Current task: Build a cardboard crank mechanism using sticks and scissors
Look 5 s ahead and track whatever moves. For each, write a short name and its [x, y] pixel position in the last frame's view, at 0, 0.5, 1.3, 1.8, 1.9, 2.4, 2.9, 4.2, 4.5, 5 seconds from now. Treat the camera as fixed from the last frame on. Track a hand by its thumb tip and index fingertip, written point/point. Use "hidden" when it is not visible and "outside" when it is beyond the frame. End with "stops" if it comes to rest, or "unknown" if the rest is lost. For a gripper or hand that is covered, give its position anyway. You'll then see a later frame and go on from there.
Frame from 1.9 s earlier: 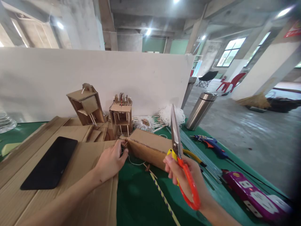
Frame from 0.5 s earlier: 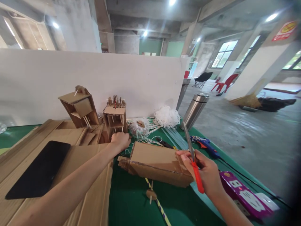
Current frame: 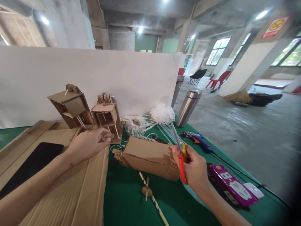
red and yellow scissors: [181, 154] [180, 153] [178, 154] [144, 160] [144, 162] [137, 168] [136, 170] [137, 174] stops
long cardboard box: [148, 158] [150, 157] [143, 151] stops
small rounded cardboard piece: [106, 135] hidden hidden [120, 144] [120, 148] [110, 136] [108, 139] [107, 145] [107, 145] [105, 143]
left hand: [110, 138]/[108, 134] [129, 175]/[129, 163] [130, 163]/[134, 157] [119, 140]/[116, 143] [118, 142]/[119, 145] [110, 139]/[116, 125] [106, 139]/[120, 127] [104, 148]/[119, 137] stops
right hand: [173, 151]/[175, 154] [173, 149]/[175, 153] [164, 153]/[166, 157] [138, 170]/[131, 173] [139, 172]/[131, 177] [136, 178]/[136, 184] [129, 180]/[140, 186] [126, 181]/[145, 188] [126, 181]/[145, 190] [128, 181]/[148, 188]

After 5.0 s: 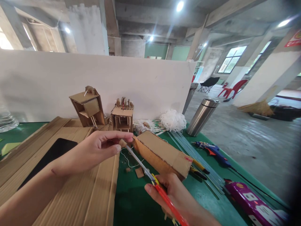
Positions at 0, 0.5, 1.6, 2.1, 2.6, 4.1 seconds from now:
red and yellow scissors: [151, 178] [159, 172] [156, 179] stops
small rounded cardboard piece: [123, 143] [125, 145] [135, 152] [132, 149] stops
left hand: [123, 146]/[134, 138] [125, 146]/[124, 142] [135, 151]/[135, 148] [131, 147]/[126, 143] [129, 146]/[127, 145] [136, 148]/[132, 147]
right hand: [141, 185]/[162, 196] [150, 173]/[160, 192] [158, 194]/[150, 193] [155, 192]/[155, 199] [153, 191]/[158, 198] [153, 189]/[158, 196]

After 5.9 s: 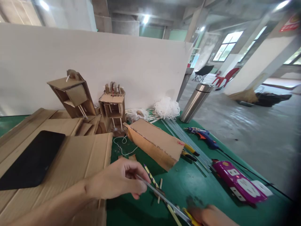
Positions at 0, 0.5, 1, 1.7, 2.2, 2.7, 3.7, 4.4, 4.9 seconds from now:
red and yellow scissors: hidden hidden [191, 206] [179, 179] stops
small rounded cardboard piece: [140, 180] [143, 184] hidden hidden hidden hidden [139, 168] [138, 164] [138, 164]
left hand: [150, 188]/[149, 185] [156, 196]/[150, 191] [154, 188]/[148, 187] [155, 185]/[150, 192] [154, 191]/[155, 198] [149, 182]/[155, 178] [138, 168]/[145, 167] [136, 165]/[139, 161] [139, 167]/[142, 160]

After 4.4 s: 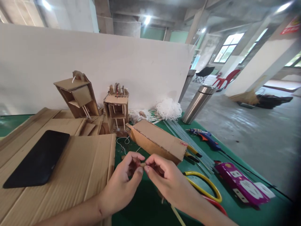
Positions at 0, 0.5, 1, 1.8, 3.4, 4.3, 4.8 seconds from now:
red and yellow scissors: [193, 185] [193, 185] [180, 179] [191, 177] hidden [153, 171] [153, 171]
small rounded cardboard piece: [143, 164] [143, 164] [142, 165] [139, 161] [132, 142] stops
left hand: [141, 165]/[144, 162] [144, 167]/[147, 161] [140, 166]/[149, 159] [141, 161]/[148, 155] [131, 144]/[128, 142] [130, 143]/[125, 144] [130, 144]/[124, 146]
right hand: [143, 166]/[145, 174] [162, 172]/[159, 176] [201, 195]/[187, 177] [189, 197]/[182, 182] unknown

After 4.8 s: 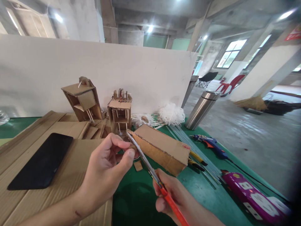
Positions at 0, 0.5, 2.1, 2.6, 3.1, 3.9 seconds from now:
red and yellow scissors: [157, 179] [156, 178] [156, 179] [156, 179] [155, 179] [163, 171]
left hand: [133, 150]/[127, 152] [133, 149]/[128, 152] [133, 151]/[127, 151] [133, 150]/[128, 151] [132, 151]/[127, 152] [97, 126]/[101, 125]
right hand: [148, 198]/[164, 194] [159, 197]/[157, 197] [156, 196]/[160, 200] unknown

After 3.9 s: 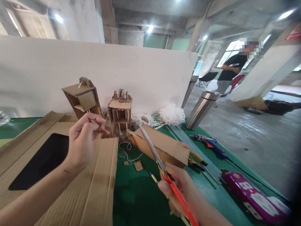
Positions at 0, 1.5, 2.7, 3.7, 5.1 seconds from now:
red and yellow scissors: [164, 171] [156, 171] [153, 170] [153, 171] [200, 194]
left hand: [98, 126]/[101, 125] [97, 158]/[100, 148] [102, 139]/[104, 136] [125, 153]/[123, 154] [131, 158]/[129, 161]
right hand: [154, 178]/[169, 186] [150, 177]/[162, 183] [148, 177]/[161, 181] [149, 178]/[161, 182] [202, 205]/[201, 191]

